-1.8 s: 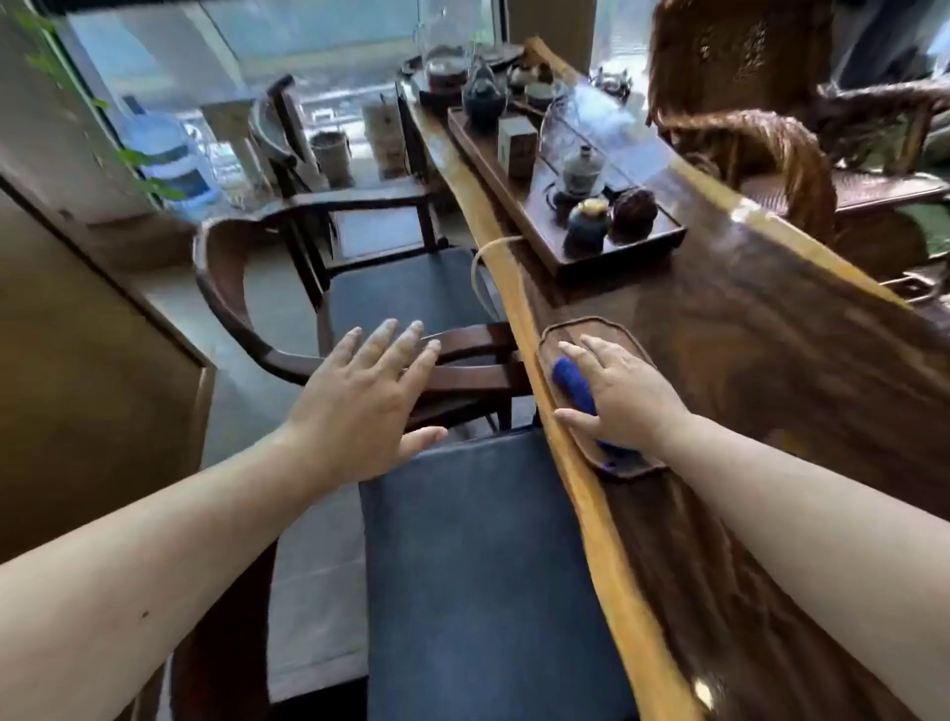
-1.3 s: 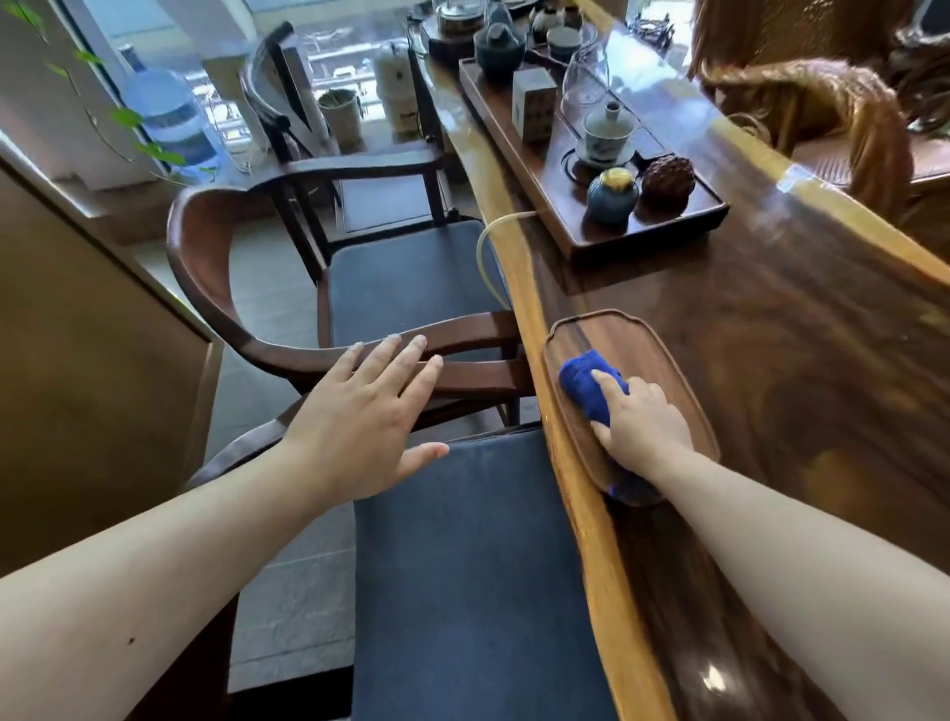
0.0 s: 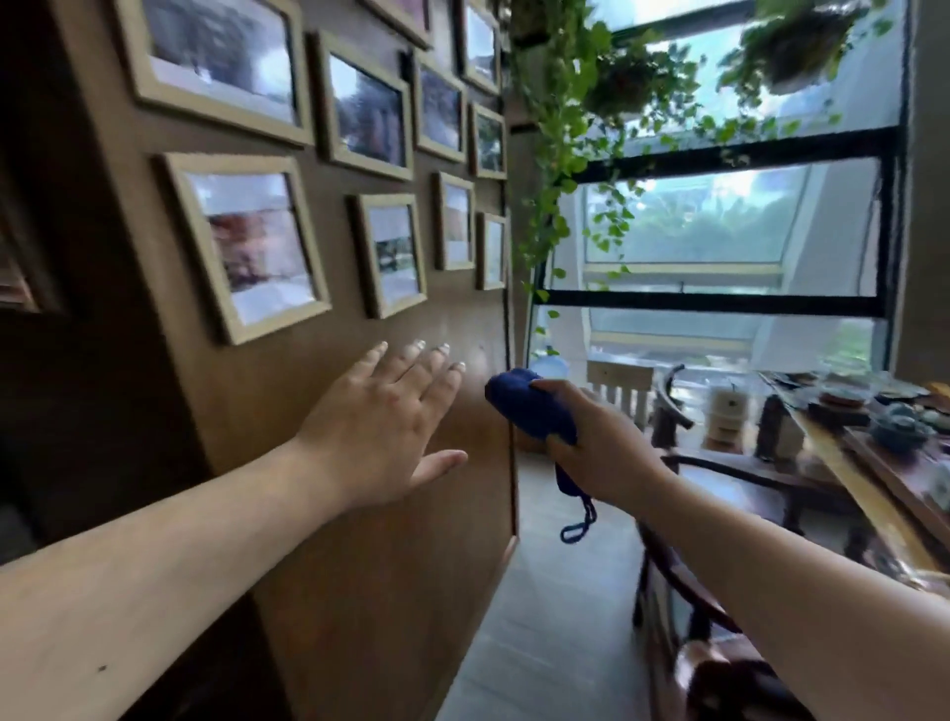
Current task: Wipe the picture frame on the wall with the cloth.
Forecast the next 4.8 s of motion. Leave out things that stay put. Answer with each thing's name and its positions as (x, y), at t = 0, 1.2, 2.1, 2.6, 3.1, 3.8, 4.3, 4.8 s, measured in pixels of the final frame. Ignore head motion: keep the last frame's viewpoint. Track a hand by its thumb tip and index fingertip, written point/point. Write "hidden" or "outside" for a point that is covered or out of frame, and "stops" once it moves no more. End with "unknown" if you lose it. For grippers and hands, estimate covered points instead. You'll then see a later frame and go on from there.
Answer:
blue cloth: (540, 413) (262, 220) (236, 232) (260, 272) (267, 301) (305, 172) (255, 68) (225, 23)
left hand: (466, 450)/(442, 366) (231, 263)/(172, 179) (230, 273)/(174, 180) (226, 279)/(173, 182) (229, 278)/(175, 179) (244, 214)/(195, 128) (223, 105)/outside (218, 98)/outside
right hand: (549, 431)/(532, 377) (271, 248)/(259, 195) (244, 273)/(218, 222) (279, 304)/(247, 274) (292, 335)/(255, 306) (318, 205)/(296, 161) (260, 103)/(237, 51) (239, 55)/outside

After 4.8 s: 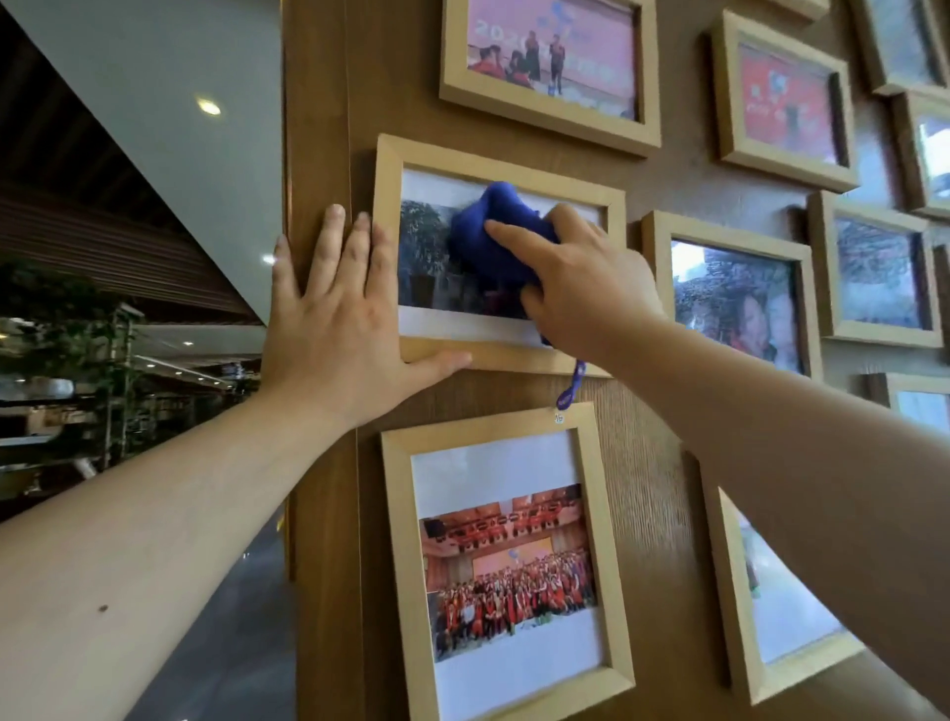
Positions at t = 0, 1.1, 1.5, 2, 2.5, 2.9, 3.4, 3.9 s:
blue cloth: (505, 241) (509, 289) (582, 309) (746, 315) (770, 287) (720, 294) (726, 308) (784, 343)
left hand: (476, 344)/(378, 218) (478, 345)/(375, 221) (477, 344)/(376, 221) (605, 379)/(533, 244) (753, 371)/(690, 253) (719, 372)/(664, 267) (719, 375)/(661, 272) (712, 377)/(657, 276)
right hand: (526, 276)/(499, 214) (520, 332)/(485, 268) (604, 356)/(569, 307) (755, 349)/(742, 282) (767, 314)/(763, 257) (728, 327)/(717, 272) (731, 341)/(718, 282) (792, 375)/(769, 329)

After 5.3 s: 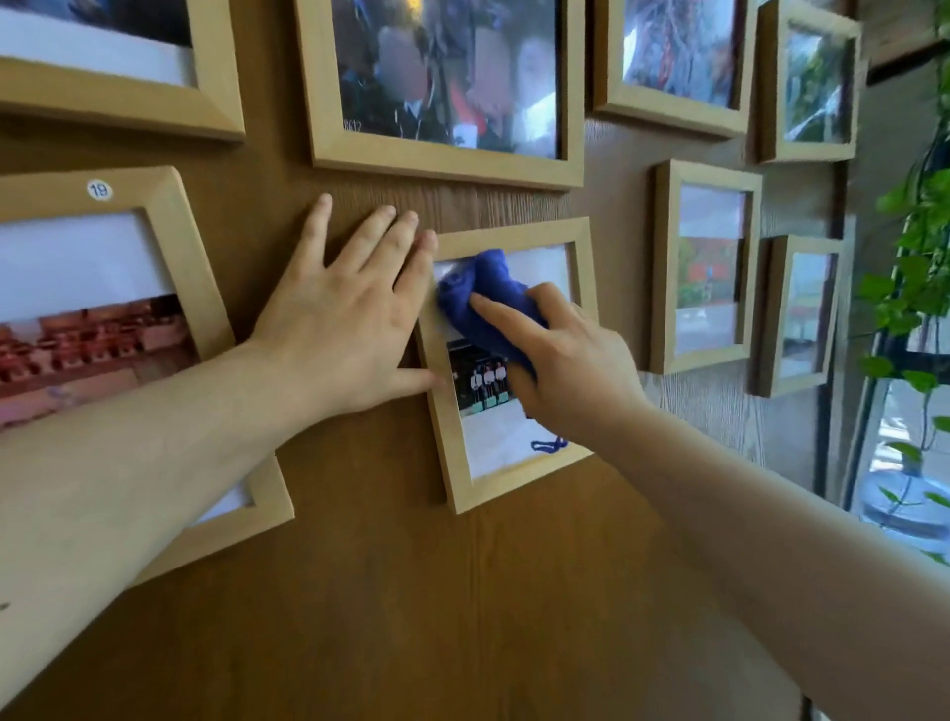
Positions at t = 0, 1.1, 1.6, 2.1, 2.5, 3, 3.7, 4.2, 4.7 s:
blue cloth: (493, 308) (503, 410) (549, 434) (587, 413) (561, 364) (601, 329) (708, 300) (710, 241) (703, 239)
left hand: (451, 372)/(422, 223) (452, 374)/(424, 220) (453, 374)/(425, 221) (456, 370)/(428, 218) (465, 371)/(451, 257) (568, 363)/(558, 261) (696, 325)/(691, 231) (676, 318)/(667, 217) (690, 316)/(684, 224)
right hand: (508, 357)/(484, 296) (525, 455)/(486, 404) (572, 475)/(530, 437) (614, 448)/(572, 416) (588, 403)/(549, 362) (622, 372)/(585, 325) (721, 339)/(698, 290) (712, 271)/(705, 220) (702, 268)/(700, 213)

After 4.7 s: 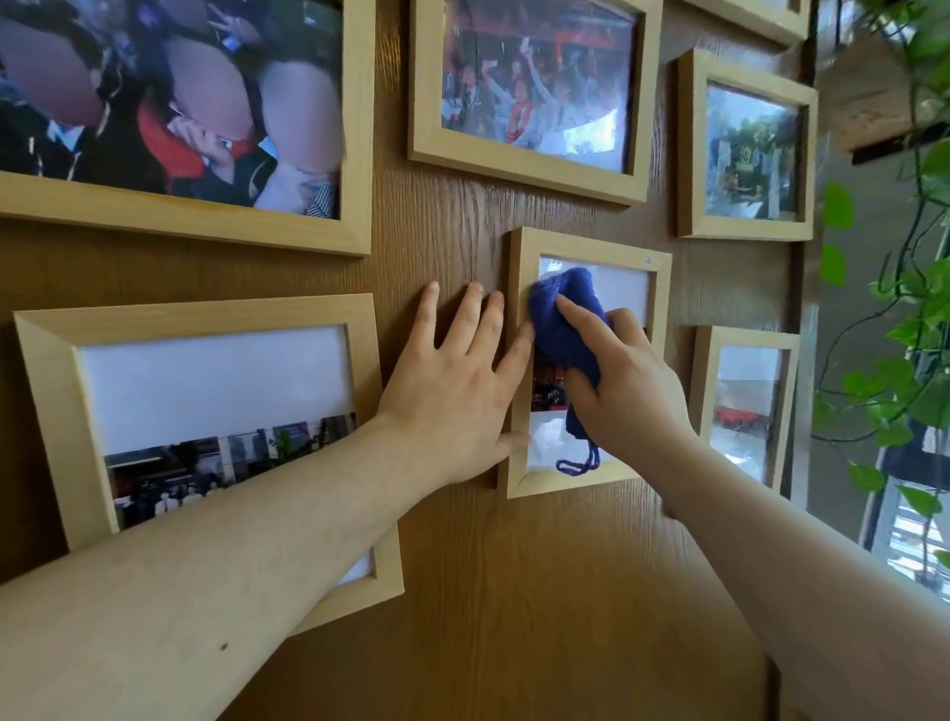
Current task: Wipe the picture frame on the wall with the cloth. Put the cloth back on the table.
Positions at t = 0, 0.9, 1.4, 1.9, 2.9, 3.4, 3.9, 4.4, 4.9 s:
blue cloth: (570, 327) (642, 346) (636, 393) (594, 450) (661, 433) outside hidden hidden hidden
left hand: (540, 426)/(534, 307) (539, 430)/(531, 306) (536, 430)/(530, 306) (538, 431)/(532, 307) (551, 479)/(548, 346) outside unknown
right hand: (568, 363)/(566, 295) (643, 375)/(644, 312) (644, 430)/(632, 374) (616, 493)/(581, 449) (687, 486)/(645, 419) unknown

